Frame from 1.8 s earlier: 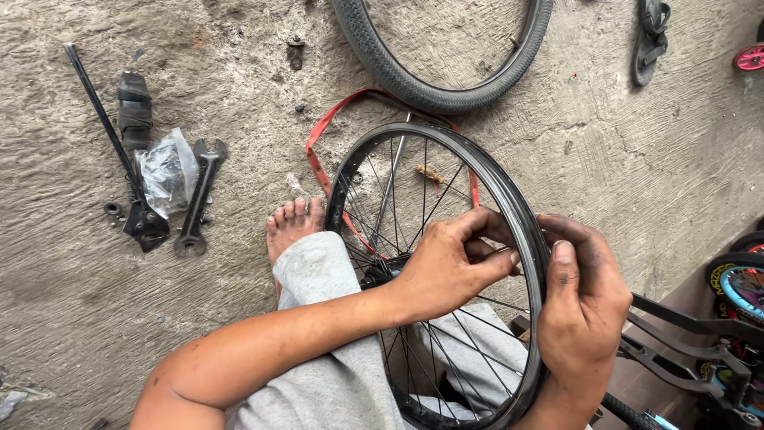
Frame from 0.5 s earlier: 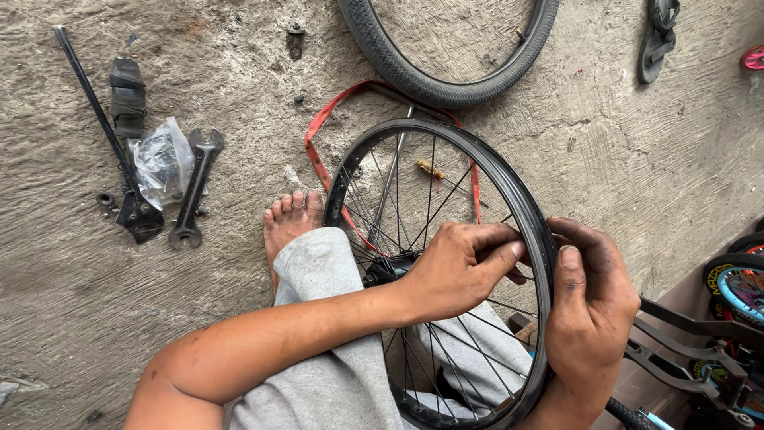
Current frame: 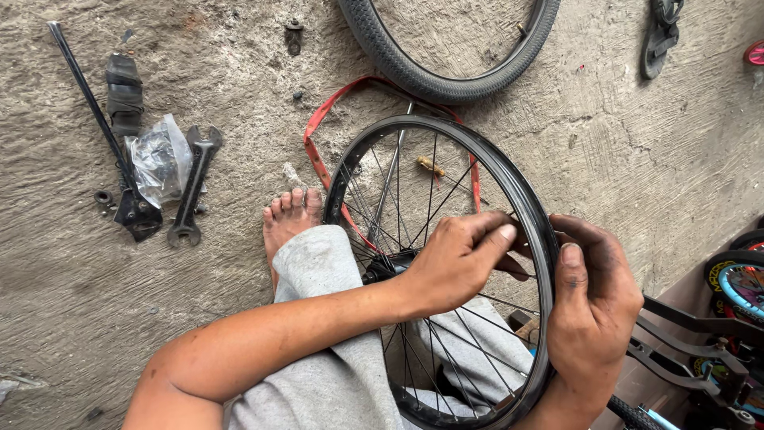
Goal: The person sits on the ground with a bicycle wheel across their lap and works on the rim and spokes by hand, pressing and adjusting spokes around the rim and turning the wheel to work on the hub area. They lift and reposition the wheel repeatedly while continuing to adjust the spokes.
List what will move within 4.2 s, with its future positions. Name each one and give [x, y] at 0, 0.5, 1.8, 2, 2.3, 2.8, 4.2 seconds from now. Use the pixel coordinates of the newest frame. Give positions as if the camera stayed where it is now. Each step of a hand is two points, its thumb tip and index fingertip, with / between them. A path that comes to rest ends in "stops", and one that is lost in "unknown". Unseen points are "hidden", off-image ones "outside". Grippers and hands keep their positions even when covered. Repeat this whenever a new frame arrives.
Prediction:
black spoked bicycle wheel: [439, 272] [441, 272] [444, 270] [446, 270] [456, 256] [442, 218] [441, 214]
left hand: [514, 235]/[531, 234] [521, 245]/[526, 239] [531, 255]/[536, 245] [535, 247]/[546, 245] [467, 195]/[473, 189] [397, 207]/[402, 196] [414, 214]/[419, 193]
right hand: [570, 244]/[562, 223] [571, 242]/[562, 222] [576, 244]/[570, 221] [576, 241]/[570, 221] [587, 229]/[583, 211] [529, 176]/[535, 171] [441, 207]/[442, 204]

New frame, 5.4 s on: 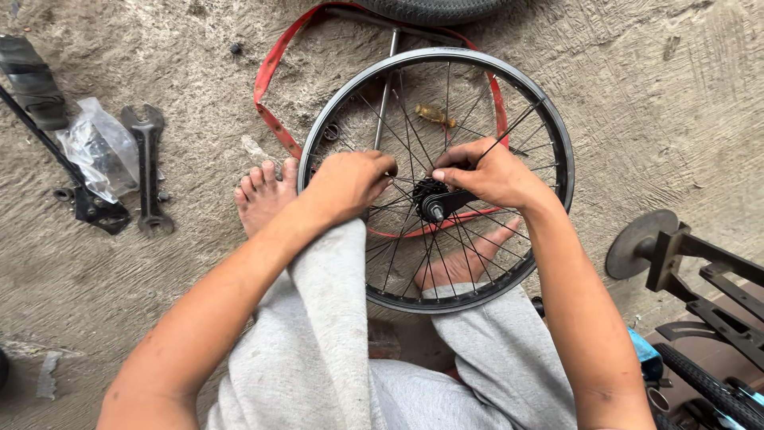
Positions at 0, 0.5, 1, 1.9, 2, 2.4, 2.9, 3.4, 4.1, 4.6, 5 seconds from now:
left hand: [389, 185]/[391, 173] [403, 152]/[393, 180] [385, 141]/[389, 143] [444, 186]/[423, 188] [444, 184]/[425, 187] [435, 178]/[430, 171] [447, 181]/[437, 180] [445, 182]/[442, 179] [440, 170]/[444, 136] [399, 131]/[368, 99] [382, 120]/[377, 102]
right hand: [435, 178]/[434, 172] [429, 192]/[426, 185] [427, 177]/[426, 170] [488, 147]/[482, 141] [494, 148]/[488, 141] [504, 151]/[498, 143] [499, 148]/[494, 142] [498, 144]/[492, 140] [476, 120]/[478, 135] stops

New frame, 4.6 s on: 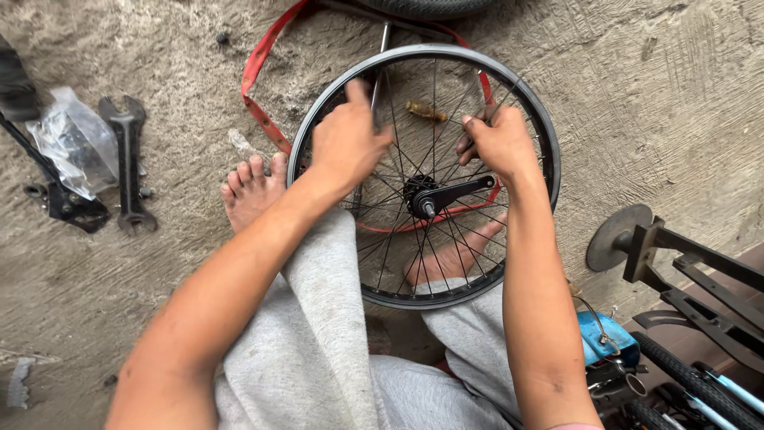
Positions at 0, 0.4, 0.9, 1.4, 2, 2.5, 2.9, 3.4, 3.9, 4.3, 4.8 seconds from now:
left hand: [389, 126]/[358, 93] [372, 115]/[367, 96] [465, 135]/[461, 146] [459, 133]/[458, 121] [503, 83]/[500, 80] [496, 77]/[496, 62] [494, 139]/[501, 134] [465, 120]/[469, 125] [442, 143]/[444, 141] [427, 134]/[429, 132] [441, 134]/[446, 109]
right hand: [464, 116]/[465, 131] [462, 118]/[462, 131] [480, 97]/[476, 103] [499, 77]/[518, 55] [500, 65]/[510, 57] [504, 70]/[512, 60] [520, 108]/[516, 103] [495, 124]/[496, 126] [459, 142]/[463, 143] [446, 132]/[449, 125] [448, 136]/[452, 118]

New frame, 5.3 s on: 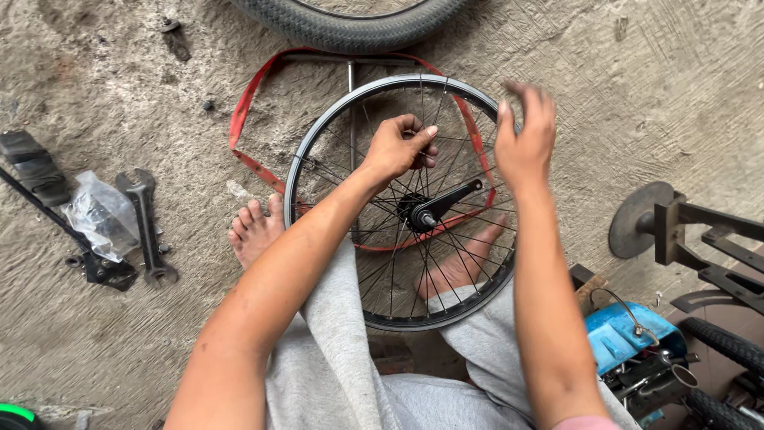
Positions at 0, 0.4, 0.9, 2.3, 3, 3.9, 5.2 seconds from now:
black spoked bicycle wheel: [411, 204] [408, 203] [409, 209] [416, 223] [415, 228] [415, 226] [421, 273]
left hand: [439, 125]/[432, 135] [453, 137]/[438, 148] [454, 146]/[439, 145] [466, 188]/[448, 181] [458, 200]/[451, 204] [452, 189]/[439, 184] [345, 296]/[349, 280]
right hand: [494, 98]/[499, 82] [473, 85]/[475, 84] [481, 99]/[483, 95] [512, 147]/[526, 139] [525, 156]/[541, 150] [517, 150]/[531, 144] [472, 290]/[479, 210]

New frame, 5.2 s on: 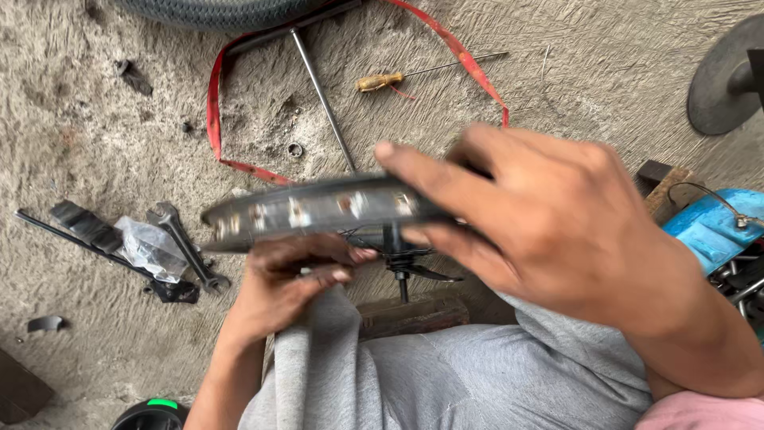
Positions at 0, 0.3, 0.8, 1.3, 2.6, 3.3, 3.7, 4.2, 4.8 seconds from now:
black spoked bicycle wheel: [388, 227] [393, 182] [350, 129] [285, 105] [341, 112] [322, 88] [315, 131] [353, 97] [377, 114]
left hand: [341, 265]/[342, 248] [300, 220]/[302, 214] [214, 179]/[222, 173] [151, 186]/[163, 179] [228, 132]/[241, 130] [180, 98]/[208, 107] [154, 152]/[180, 153] [195, 111]/[225, 118] [252, 112]/[276, 116]
right hand: [409, 236]/[382, 148] [344, 151]/[327, 69] [185, 74]/[220, 32] [46, 78]/[70, 35] [209, 2]/outside outside [429, 75]/[426, 48] [483, 19]/outside [486, 31]/[474, 35]

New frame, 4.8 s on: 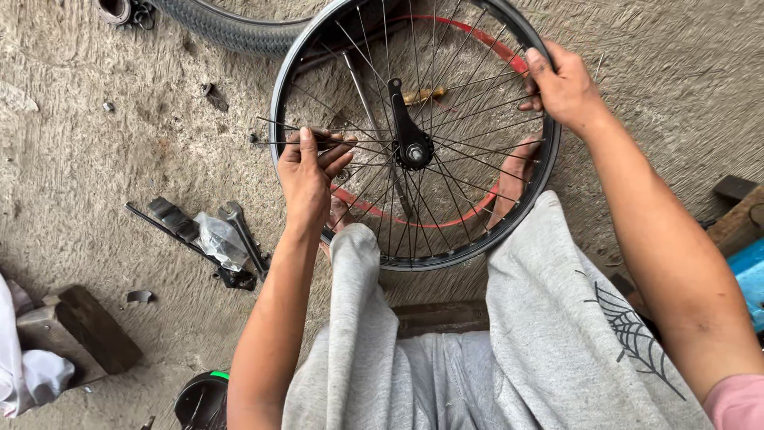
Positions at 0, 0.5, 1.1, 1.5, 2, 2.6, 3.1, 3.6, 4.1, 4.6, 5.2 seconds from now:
left hand: [302, 131]/[323, 134] [311, 132]/[329, 135] [318, 126]/[329, 128] [328, 125]/[342, 125] [347, 117]/[366, 120] [364, 93]/[369, 100] [363, 95]/[385, 100] [366, 117]/[389, 124] [362, 120]/[386, 126] [363, 124]/[390, 130] [396, 136]/[410, 128]
right hand: [526, 49]/[516, 52] [479, 179]/[474, 161] [402, 232]/[369, 207] [392, 230]/[365, 204] [412, 53]/[407, 38] [395, 81]/[394, 65] [387, 112]/[383, 95] [392, 120]/[394, 108] [390, 120]/[389, 108] [389, 119]/[389, 107] [400, 100]/[405, 75]

